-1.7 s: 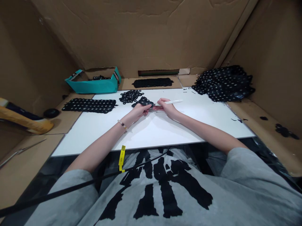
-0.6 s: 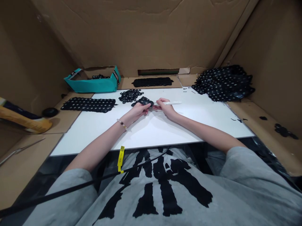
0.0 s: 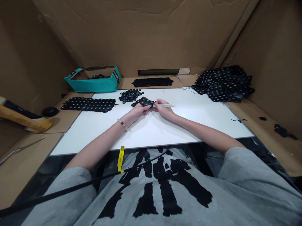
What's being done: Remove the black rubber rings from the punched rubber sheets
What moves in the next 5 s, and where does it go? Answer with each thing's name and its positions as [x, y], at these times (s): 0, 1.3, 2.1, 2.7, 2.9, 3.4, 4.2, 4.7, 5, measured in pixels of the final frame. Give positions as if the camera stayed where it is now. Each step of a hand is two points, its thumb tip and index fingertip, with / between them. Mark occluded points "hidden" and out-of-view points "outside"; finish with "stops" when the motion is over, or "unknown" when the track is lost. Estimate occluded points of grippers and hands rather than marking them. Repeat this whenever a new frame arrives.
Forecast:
silver tweezers: [166, 105] [168, 103] [168, 103] [168, 103] [170, 100] [168, 102] [169, 102] [173, 97] [169, 102]
right hand: [154, 103]/[156, 107] [154, 100]/[158, 103] [154, 103]/[158, 105] [156, 101]/[159, 104] [157, 102]/[160, 104] [154, 102]/[157, 105] [156, 99]/[159, 103] [160, 97]/[162, 100] [157, 101]/[159, 104]

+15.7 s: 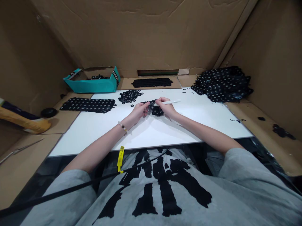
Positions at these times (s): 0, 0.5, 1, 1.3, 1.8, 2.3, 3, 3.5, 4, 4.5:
left hand: [150, 102]/[148, 106] [150, 104]/[147, 109] [152, 105]/[146, 110] [151, 104]/[146, 109] [152, 106]/[148, 111] [152, 109]/[147, 112] stops

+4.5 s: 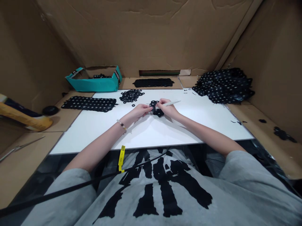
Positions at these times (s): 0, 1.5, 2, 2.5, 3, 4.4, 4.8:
black punched rubber sheet: [156, 109] [131, 117] [134, 117] [134, 117] [132, 119] [135, 117] [136, 118]
left hand: [155, 109]/[150, 113] [100, 109]/[98, 108] [133, 107]/[133, 107] [136, 96]/[136, 89] [155, 107]/[153, 106] [142, 98]/[145, 101] [128, 93]/[130, 88]
right hand: [157, 104]/[160, 107] [156, 110]/[153, 107] [154, 108]/[151, 105] [151, 109]/[154, 109] [153, 108]/[156, 108] [152, 108]/[155, 111] [153, 108]/[153, 111]

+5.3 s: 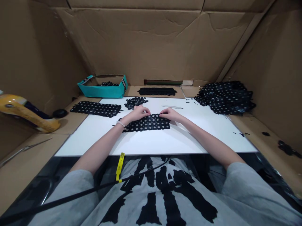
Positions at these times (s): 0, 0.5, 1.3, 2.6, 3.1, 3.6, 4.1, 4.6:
left hand: [151, 114]/[150, 116] [158, 118]/[156, 114] [133, 100]/[134, 100] [156, 119]/[155, 115] [155, 113]/[156, 115] [134, 101]/[134, 99] [158, 120]/[155, 118] [131, 98]/[132, 99]

